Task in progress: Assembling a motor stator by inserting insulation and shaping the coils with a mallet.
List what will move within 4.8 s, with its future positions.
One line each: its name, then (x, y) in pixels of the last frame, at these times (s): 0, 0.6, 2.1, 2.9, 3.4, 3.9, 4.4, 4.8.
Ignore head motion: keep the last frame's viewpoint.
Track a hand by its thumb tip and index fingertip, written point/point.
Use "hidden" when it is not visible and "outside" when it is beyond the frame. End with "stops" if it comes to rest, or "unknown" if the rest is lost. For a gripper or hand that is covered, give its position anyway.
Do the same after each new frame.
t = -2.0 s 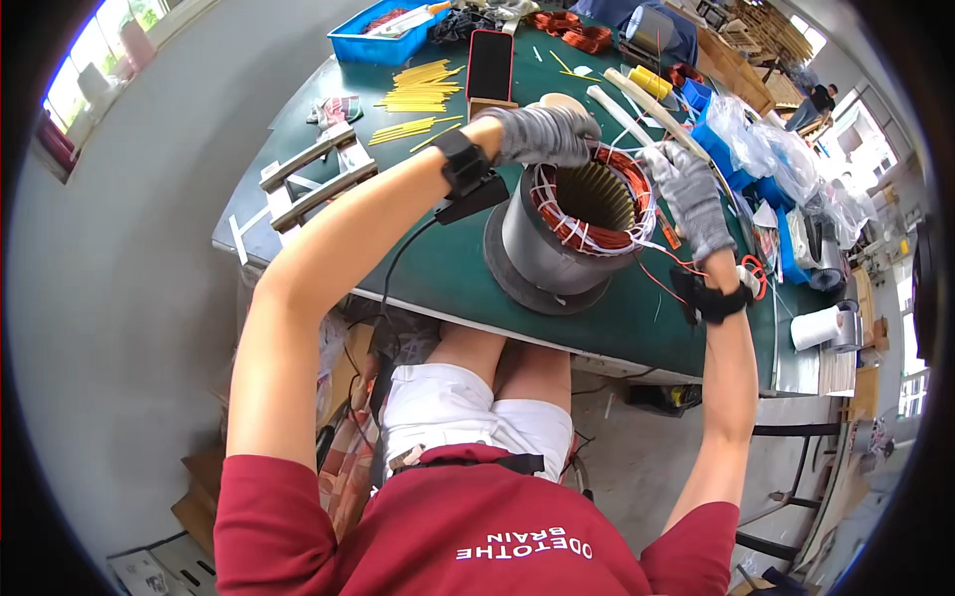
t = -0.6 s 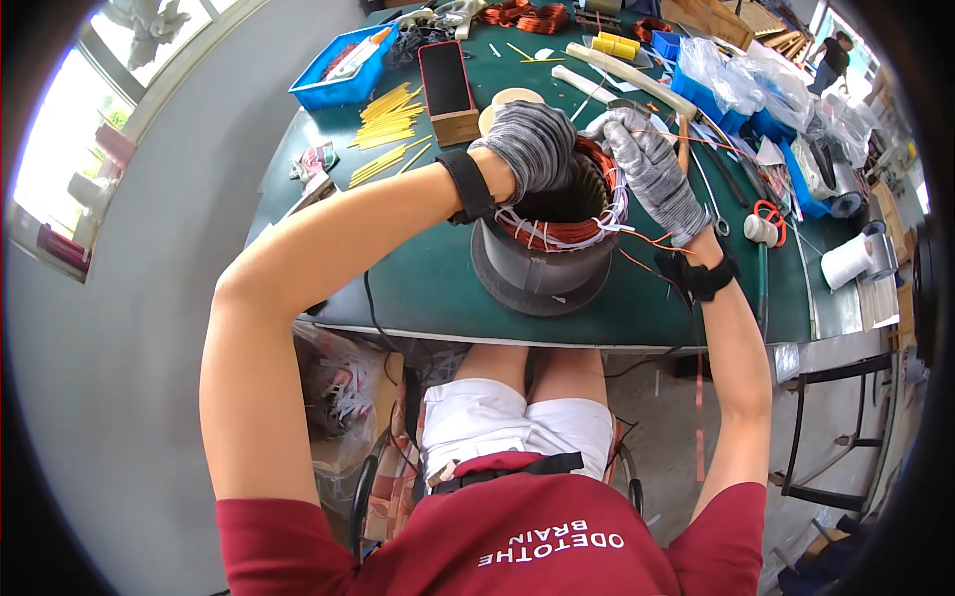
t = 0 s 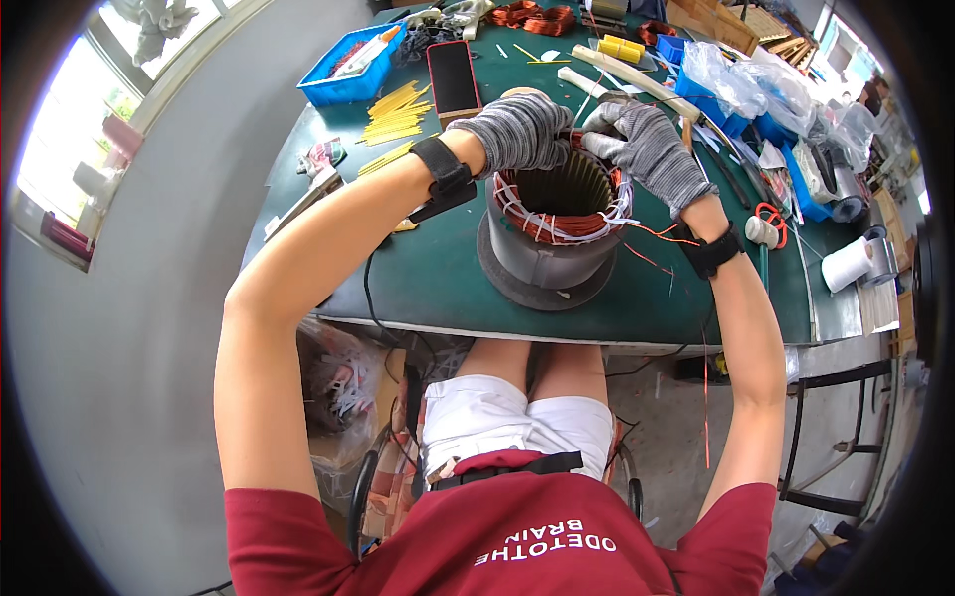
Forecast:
motor stator with copper coils: (557, 209) (562, 210) (561, 208) (561, 208) (568, 205) (554, 228) (558, 242) (537, 246)
left hand: (551, 144)/(551, 135) (558, 143)/(554, 139) (568, 97)/(577, 91) (279, 256)/(306, 246) (539, 205)/(490, 147) (480, 141)/(503, 139) (486, 216)/(474, 194) (517, 249)/(462, 221)
right hand: (586, 140)/(593, 131) (586, 132)/(590, 122) (791, 196)/(765, 184) (834, 215)/(824, 215) (610, 147)/(599, 115) (632, 269)/(627, 242) (720, 369)/(712, 378) (774, 290)/(770, 282)

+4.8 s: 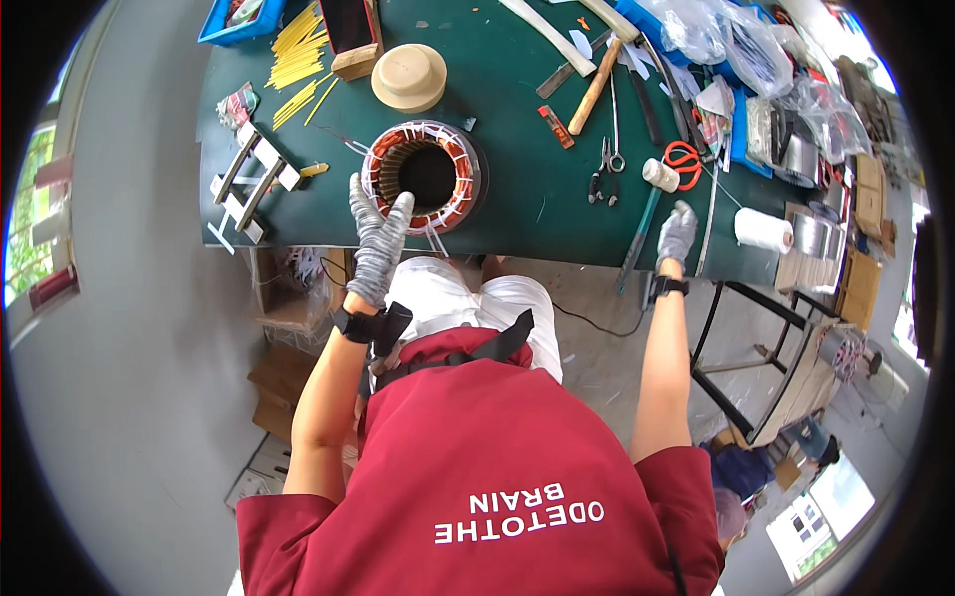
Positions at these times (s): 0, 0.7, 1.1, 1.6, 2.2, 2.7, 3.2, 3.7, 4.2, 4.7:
red-handled scissors: (682, 159) (736, 192) (711, 192) (435, 200) (436, 190) (442, 200) (441, 171) (463, 132) (432, 140) (458, 130)
left hand: (398, 198)/(356, 173) (415, 203)/(365, 161) (453, 244)/(448, 225) (471, 241)/(409, 174) (472, 246)/(412, 171) (473, 244)/(417, 173) (471, 233)/(422, 174) (477, 225)/(430, 164) (461, 218)/(431, 169) (462, 217)/(434, 169)
right hand: (676, 213)/(676, 203) (740, 202)/(745, 178) (724, 197)/(720, 163) (572, 234)/(511, 198) (567, 208)/(507, 193) (572, 219)/(508, 197) (559, 167)/(498, 152) (547, 103)/(503, 112) (501, 110)/(484, 127) (530, 100)/(503, 125)

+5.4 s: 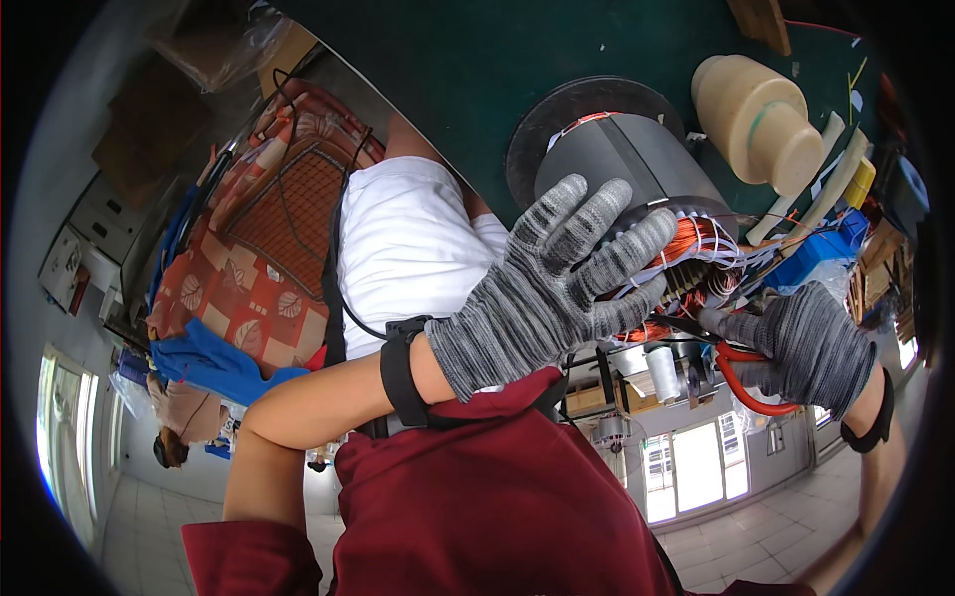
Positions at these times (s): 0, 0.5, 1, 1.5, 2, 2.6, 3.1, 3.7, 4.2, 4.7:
motor stator with copper coils: (639, 201) (646, 231) (659, 215) (669, 211) (662, 209) (664, 208) (667, 206) (669, 203) (660, 237) (648, 223)
dark round turntable base: (586, 134) (594, 142) (597, 156) (597, 156) (597, 156) (597, 156) (597, 156) (597, 156) (597, 156) hidden
red-handled scissors: (727, 349) (716, 392) (670, 361) (691, 356) (693, 349) (688, 344) (688, 340) (689, 343) (654, 355) (702, 316)
left hand: (601, 303)/(655, 282) (593, 336)/(623, 290) (662, 308)/(682, 269) (677, 302)/(715, 263) (677, 304)/(715, 258) (675, 300)/(712, 256) (685, 297)/(723, 252) (675, 286)/(691, 257) (582, 274)/(626, 250) (575, 244)/(624, 195)
right hand: (754, 382)/(724, 326) (735, 420)/(697, 361) (656, 361)/(667, 336) (683, 356)/(697, 335) (682, 350)/(696, 328) (674, 346)/(695, 326) (677, 340)/(698, 323) (670, 344)/(696, 323) (657, 348)/(672, 339) (623, 285)/(655, 305)

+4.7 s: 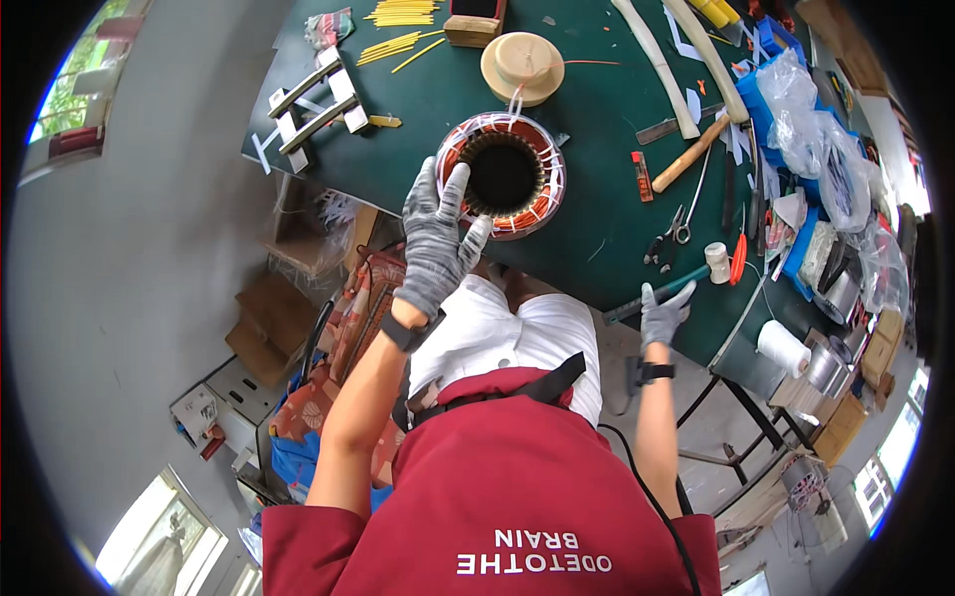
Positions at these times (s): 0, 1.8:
left hand: (480, 219)/(462, 170) (476, 191)/(489, 178)
right hand: (657, 285)/(700, 281) (716, 70)/(713, 96)

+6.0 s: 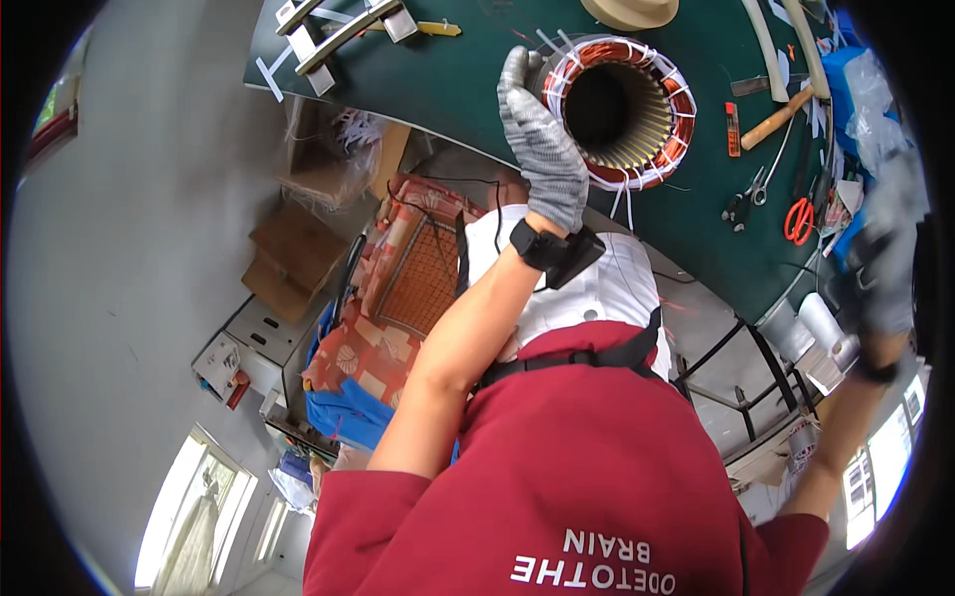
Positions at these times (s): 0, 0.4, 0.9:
left hand: (510, 89)/(515, 57) (559, 118)/(511, 52) (561, 117)/(482, 50)

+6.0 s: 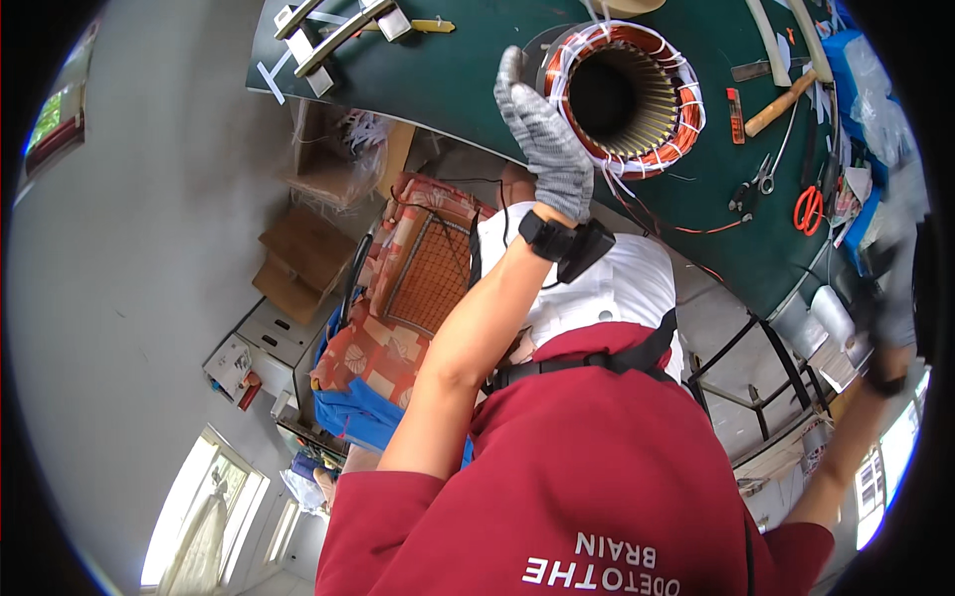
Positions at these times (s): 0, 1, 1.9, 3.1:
dark round turntable base: (549, 63) hidden (553, 39) hidden
beige stepped coil-forming plug: (624, 6) (624, 6) (709, 85) (666, 104)
left hand: (513, 88)/(511, 59) (526, 39)/(549, 22) (344, 20)/(363, 9) (588, 78)/(578, 17)
right hand: (810, 84)/(819, 121) (867, 175)/(875, 152) (725, 153)/(766, 69) (773, 122)/(764, 104)

